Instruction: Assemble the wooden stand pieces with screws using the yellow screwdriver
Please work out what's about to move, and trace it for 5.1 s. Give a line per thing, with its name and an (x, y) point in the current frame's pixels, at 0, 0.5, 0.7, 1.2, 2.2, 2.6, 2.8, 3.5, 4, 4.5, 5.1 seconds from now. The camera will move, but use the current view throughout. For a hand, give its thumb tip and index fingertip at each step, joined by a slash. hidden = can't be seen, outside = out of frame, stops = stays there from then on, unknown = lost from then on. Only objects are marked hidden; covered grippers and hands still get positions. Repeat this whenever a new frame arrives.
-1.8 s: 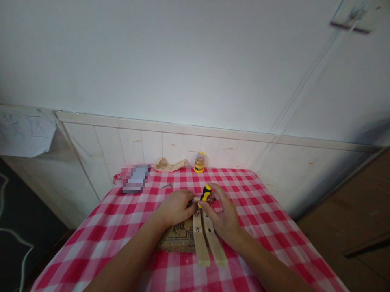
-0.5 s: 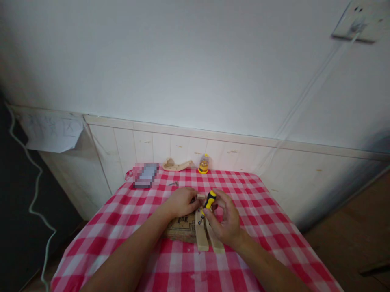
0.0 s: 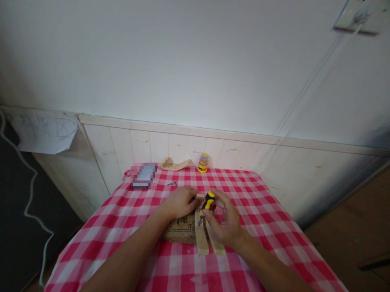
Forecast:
yellow and black screwdriver: (208, 201) (208, 202) (208, 202) (207, 204) (212, 190) (208, 191) (206, 191) (208, 192) (209, 193) (211, 195) (206, 202)
right hand: (206, 208)/(211, 190) (208, 209)/(211, 190) (207, 209)/(211, 190) (204, 209)/(206, 190) (208, 195)/(214, 180) (205, 196)/(209, 179) (206, 197)/(208, 177) (204, 197)/(208, 181) (206, 199)/(209, 182) (209, 203)/(213, 185) (207, 209)/(207, 190)

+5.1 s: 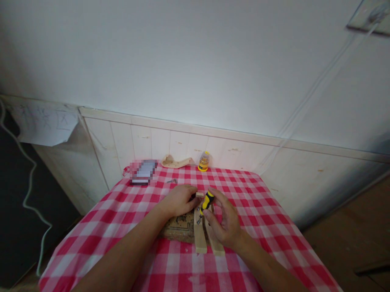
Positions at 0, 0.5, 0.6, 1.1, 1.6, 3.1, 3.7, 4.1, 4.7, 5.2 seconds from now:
yellow and black screwdriver: (207, 201) (206, 199) (206, 200) (206, 200) (212, 191) (207, 191) (209, 192) (209, 198) (206, 199) (211, 194)
right hand: (207, 209)/(209, 189) (205, 207)/(206, 187) (205, 207)/(206, 187) (203, 208)/(206, 187) (208, 197)/(214, 180) (206, 197)/(207, 179) (205, 199)/(210, 182) (205, 206)/(209, 186) (202, 207)/(206, 186) (206, 200)/(212, 182)

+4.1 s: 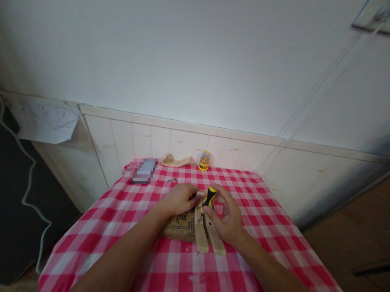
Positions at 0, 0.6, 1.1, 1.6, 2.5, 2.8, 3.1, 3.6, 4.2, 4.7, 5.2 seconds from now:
yellow and black screwdriver: (210, 197) (206, 198) (212, 193) (211, 190) (209, 189) (209, 189) (210, 191) (210, 197) stops
right hand: (205, 205)/(210, 185) (203, 206)/(207, 185) (207, 199)/(213, 181) (207, 196)/(212, 178) (205, 196)/(210, 178) (204, 195)/(210, 179) (206, 197)/(211, 180) (206, 203)/(211, 183) (204, 204)/(209, 185) (202, 203)/(209, 184) (204, 201)/(211, 183)

